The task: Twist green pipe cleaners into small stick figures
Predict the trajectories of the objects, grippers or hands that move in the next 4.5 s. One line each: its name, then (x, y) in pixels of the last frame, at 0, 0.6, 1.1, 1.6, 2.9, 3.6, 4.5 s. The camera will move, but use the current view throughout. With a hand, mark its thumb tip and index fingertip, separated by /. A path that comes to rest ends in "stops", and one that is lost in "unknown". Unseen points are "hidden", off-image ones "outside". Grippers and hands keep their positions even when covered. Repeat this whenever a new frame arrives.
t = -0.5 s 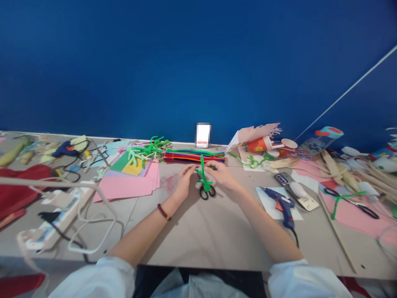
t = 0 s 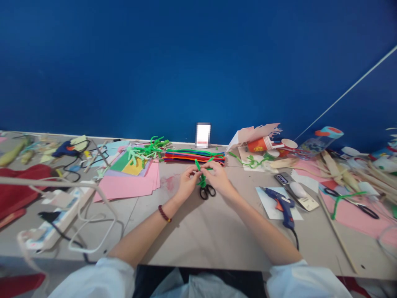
green pipe cleaner stick figure: (202, 175) (202, 175) (203, 187) (205, 179) (204, 173) (202, 182) (201, 174)
left hand: (202, 172)/(202, 172) (204, 173)/(205, 173) (204, 185)/(205, 188) (206, 178)/(206, 178) (207, 179)/(206, 171) (202, 179)/(202, 191) (202, 173)/(201, 172)
right hand: (202, 169)/(201, 170) (207, 171)/(205, 174) (204, 179)/(204, 183) (206, 174)/(205, 175) (205, 167)/(206, 169) (204, 177)/(204, 178) (202, 169)/(203, 171)

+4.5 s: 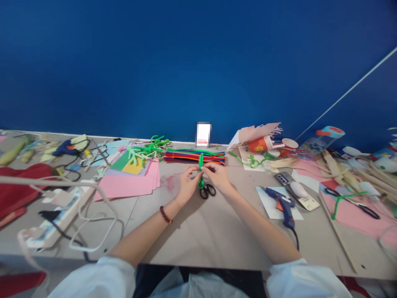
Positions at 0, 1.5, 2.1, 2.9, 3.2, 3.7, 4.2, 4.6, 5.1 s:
green pipe cleaner stick figure: (201, 173) (204, 174) (202, 176) (202, 170) (200, 170) (198, 181) (203, 169) stops
left hand: (202, 172)/(201, 171) (188, 164)/(195, 168) (202, 171)/(203, 171) (204, 174)/(204, 167) (204, 170)/(202, 172) (197, 176)/(199, 187) (197, 168)/(191, 164) (201, 170)/(200, 169) (199, 170)/(201, 169)

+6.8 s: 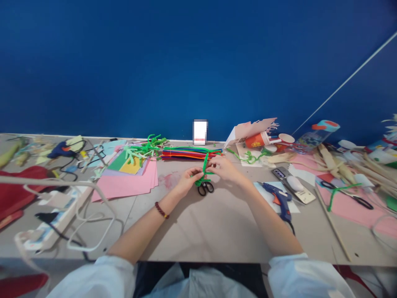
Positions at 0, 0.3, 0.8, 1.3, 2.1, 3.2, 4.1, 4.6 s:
green pipe cleaner stick figure: (204, 173) (206, 180) (202, 167) stops
left hand: (205, 174)/(204, 174) (206, 181)/(206, 181) (200, 170)/(195, 160) (197, 169)/(200, 168) (199, 168)/(197, 171) (198, 170)/(199, 167) (198, 167)/(197, 166) (201, 168)/(199, 167)

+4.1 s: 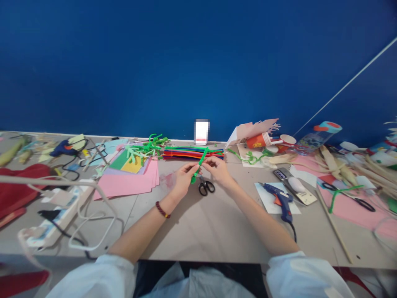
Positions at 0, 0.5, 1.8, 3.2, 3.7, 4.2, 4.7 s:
green pipe cleaner stick figure: (199, 166) (201, 167) (203, 185) (200, 167) stops
left hand: (199, 167)/(198, 166) (202, 168)/(200, 167) (202, 186)/(203, 190) (201, 168)/(202, 172) stops
right hand: (202, 164)/(204, 165) (203, 166)/(203, 166) (206, 181)/(206, 184) (201, 164)/(204, 167) (202, 165)/(203, 168) stops

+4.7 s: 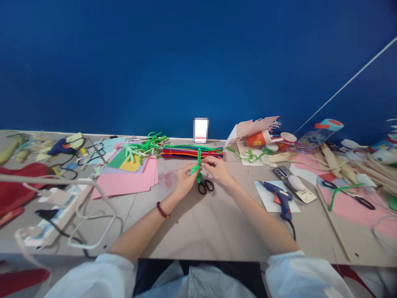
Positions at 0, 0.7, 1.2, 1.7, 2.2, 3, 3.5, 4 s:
green pipe cleaner stick figure: (198, 167) (199, 167) (204, 173) (202, 176) (195, 175) (202, 179) (203, 175) (209, 161)
left hand: (201, 168)/(201, 168) (201, 168)/(201, 169) (205, 172)/(204, 171) (207, 172)/(205, 174) (199, 168)/(201, 168) (210, 179)/(211, 171) (208, 178)/(212, 174) (209, 182)/(202, 180)
right hand: (201, 164)/(200, 165) (201, 164)/(200, 165) (204, 160)/(204, 158) (206, 158)/(203, 160) (210, 166)/(207, 166) (215, 169)/(212, 164) (218, 170)/(214, 170) (221, 174)/(216, 173)

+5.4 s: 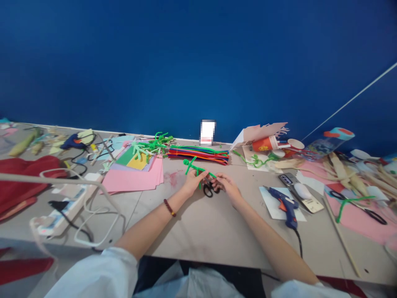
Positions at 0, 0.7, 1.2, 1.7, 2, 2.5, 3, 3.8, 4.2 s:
green pipe cleaner stick figure: (198, 169) (202, 180) (198, 170) stops
left hand: (210, 171)/(207, 175) (215, 180)/(212, 181) (211, 172)/(210, 178) (210, 172)/(209, 177) (210, 174)/(209, 172) (212, 177)/(210, 173) (212, 173)/(209, 174) (203, 166)/(207, 172) (203, 167)/(208, 170)

